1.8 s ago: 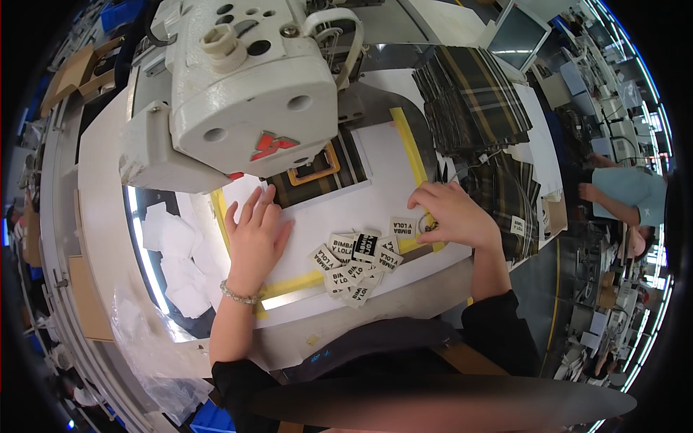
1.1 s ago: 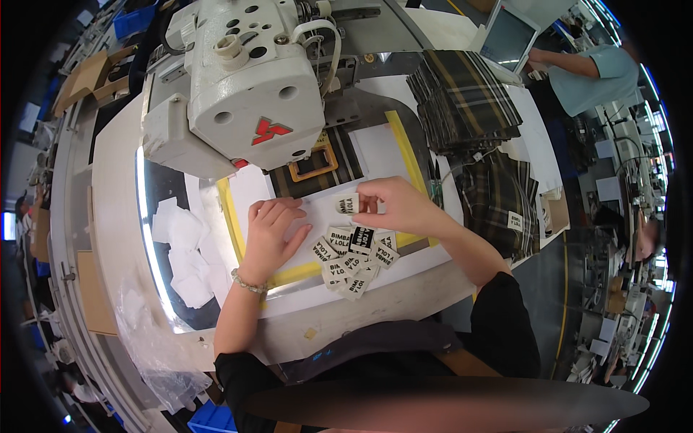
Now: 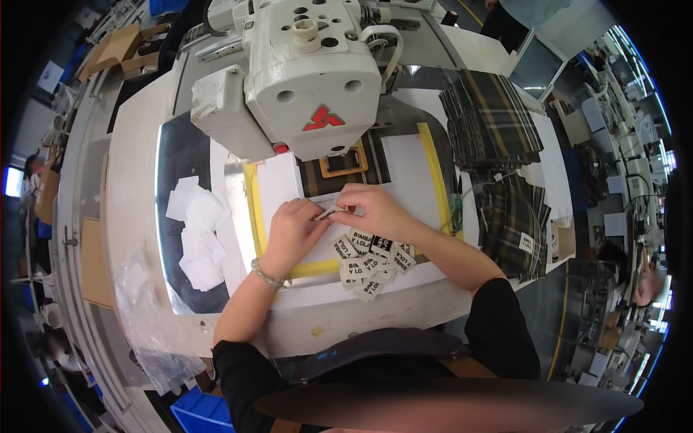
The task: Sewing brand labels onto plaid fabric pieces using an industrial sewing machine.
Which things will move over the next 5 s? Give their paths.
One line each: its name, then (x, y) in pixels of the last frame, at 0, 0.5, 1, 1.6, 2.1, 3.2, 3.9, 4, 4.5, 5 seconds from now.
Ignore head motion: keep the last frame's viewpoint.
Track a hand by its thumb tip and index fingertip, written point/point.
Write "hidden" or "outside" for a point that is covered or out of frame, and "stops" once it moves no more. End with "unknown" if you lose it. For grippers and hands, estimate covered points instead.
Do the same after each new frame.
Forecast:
white BIMBA Y LOLA label: (326, 213) (328, 204) (347, 170) (399, 177) (397, 174) hidden hidden hidden hidden hidden
left hand: (325, 220)/(319, 214) (321, 210)/(317, 198) (330, 218)/(326, 218) (312, 192)/(310, 162) (315, 181)/(311, 153) (312, 189)/(309, 166) (319, 189)/(313, 166) stops
right hand: (335, 219)/(340, 211) (338, 209)/(341, 199) (357, 169)/(348, 165) (402, 167)/(389, 158) (397, 157)/(382, 143) (399, 161)/(386, 156) (401, 162)/(385, 155) (401, 162)/(385, 155) (396, 163)/(384, 157) (391, 164)/(384, 155)

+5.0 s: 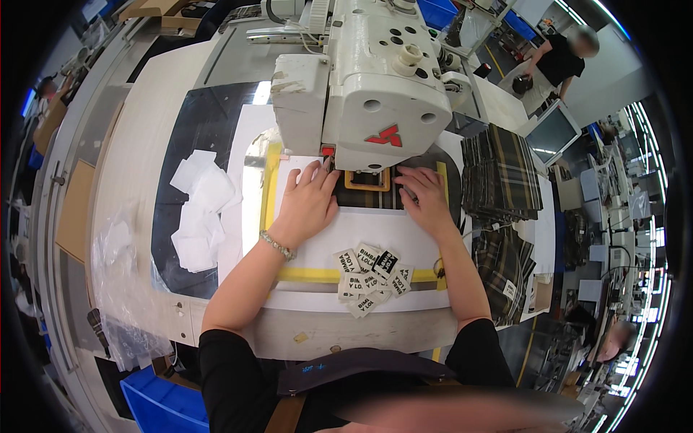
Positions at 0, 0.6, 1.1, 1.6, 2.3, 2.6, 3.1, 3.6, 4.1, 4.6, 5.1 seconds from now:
white BIMBA Y LOLA label: hidden (408, 194) (418, 199) (415, 200) (400, 194) (395, 190) (393, 189) (395, 192) (380, 228) (375, 236) (361, 224)
left hand: (331, 199)/(334, 172) (332, 196)/(329, 170) (328, 197)/(325, 172) (327, 196)/(327, 172) (326, 200)/(330, 178) (326, 201)/(330, 180) (326, 201)/(330, 179) (329, 203)/(334, 182) (357, 239)/(378, 234) (353, 240)/(370, 236) (351, 224)/(356, 219)
right hand: (404, 193)/(400, 183) (399, 194)/(401, 184) (416, 206)/(416, 181) (417, 209)/(421, 191) (414, 205)/(408, 188) (398, 201)/(395, 185) (395, 190)/(400, 172) (398, 201)/(409, 195) (373, 236)/(380, 227) (369, 248)/(367, 234) (363, 229)/(364, 218)

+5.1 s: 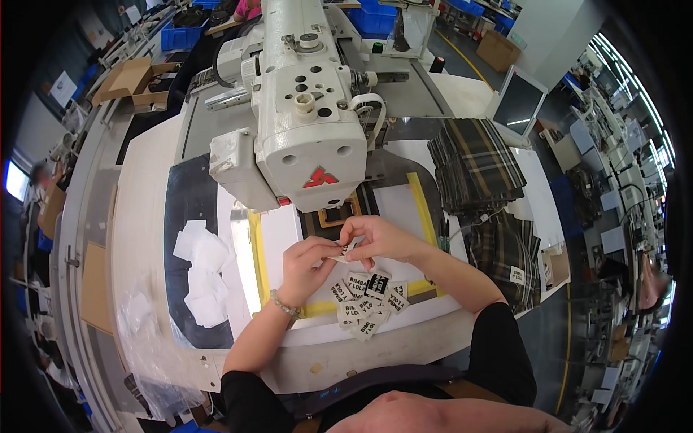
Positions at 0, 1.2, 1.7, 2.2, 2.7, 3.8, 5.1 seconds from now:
white BIMBA Y LOLA label: (344, 254) (338, 231) (337, 216) (334, 216) (337, 215) (332, 215) (331, 219)
left hand: (336, 257)/(338, 251) (326, 236)/(328, 231) (325, 245)/(331, 237) (328, 248)/(333, 228) (337, 255)/(335, 223) (332, 249)/(317, 214) (331, 252)/(310, 215)
right hand: (347, 259)/(346, 248) (344, 231)/(347, 226) (349, 223)/(346, 217) (349, 222)/(345, 218) (346, 228)/(349, 222) (347, 239)/(336, 230) (347, 240)/(336, 231)

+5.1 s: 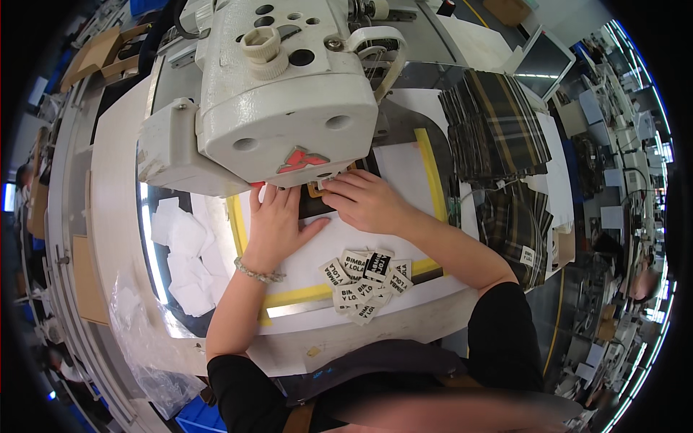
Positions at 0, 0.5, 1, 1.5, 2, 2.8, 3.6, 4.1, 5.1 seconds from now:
left hand: (324, 220)/(298, 178) (325, 214)/(299, 174) (324, 212)/(298, 172) (325, 212)/(299, 173) (321, 211)/(298, 172) (314, 201)/(289, 170) (311, 225)/(290, 190) (318, 222)/(293, 193) (326, 220)/(315, 221)
right hand: (343, 206)/(330, 197) (338, 194)/(328, 181) (337, 192)/(327, 179) (336, 191)/(329, 179) (336, 191)/(328, 181) (336, 182)/(325, 171) (351, 202)/(337, 194) (355, 200)/(342, 190) (355, 197)/(348, 189)

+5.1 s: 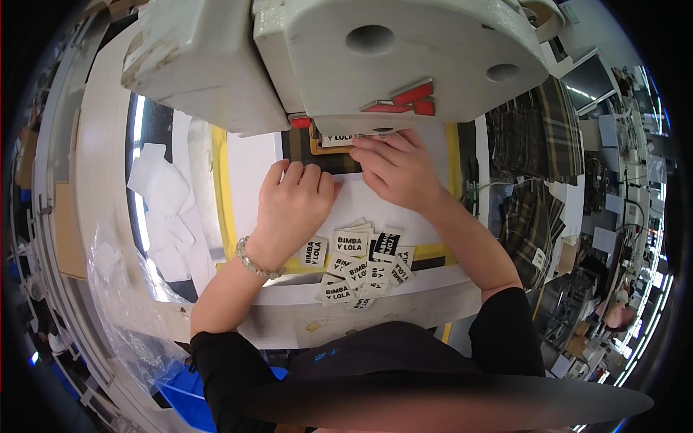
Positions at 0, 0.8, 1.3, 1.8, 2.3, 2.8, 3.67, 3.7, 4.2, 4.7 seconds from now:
white BIMBA Y LOLA label: (340, 137) (361, 140) (359, 142) (352, 140) (353, 140) (351, 138) (352, 134) stops
left hand: (328, 187)/(314, 186) (330, 166)/(337, 144) (326, 165)/(342, 149) (325, 157)/(335, 145) (329, 155)/(338, 144) (329, 154)/(335, 146) (314, 138)/(315, 130) (313, 137)/(315, 129) (268, 162)/(264, 132) (286, 169)/(299, 160)
right hand: (366, 165)/(360, 154) (382, 144)/(380, 141) (376, 152)/(372, 146) (370, 155)/(362, 145) (365, 157)/(359, 148) (359, 160)/(357, 156) (366, 158)/(370, 160) (366, 156)/(370, 158) (377, 146)/(380, 150) (393, 149)/(394, 155)

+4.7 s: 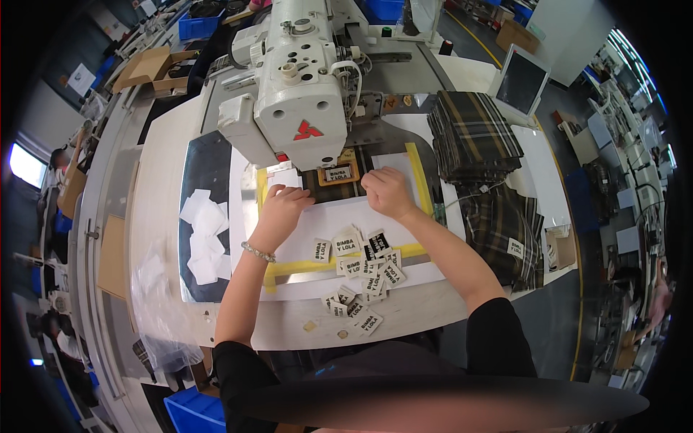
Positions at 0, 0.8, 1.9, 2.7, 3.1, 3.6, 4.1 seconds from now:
white BIMBA Y LOLA label: (339, 173) (339, 173) (377, 224) (333, 268) (332, 269) (310, 267) (306, 267)
dark plaid fabric piece: (338, 176) (338, 175) (374, 208) (321, 253) (317, 256) (291, 259) (286, 264)
green and black thread snips: (439, 207) (439, 207) (439, 207) (432, 221) (442, 195) (357, 195) hidden
left hand: (302, 205)/(310, 199) (309, 201)/(312, 198) (334, 243)/(351, 232) (341, 304)/(354, 293) (339, 304)/(350, 291) (317, 306)/(323, 293) (314, 310)/(322, 294)
right hand: (369, 183)/(369, 187) (369, 185)/(370, 186) (415, 253)/(414, 250) (444, 234)/(445, 222) (429, 194)/(432, 182) (359, 206)/(348, 183) (340, 206)/(332, 206)

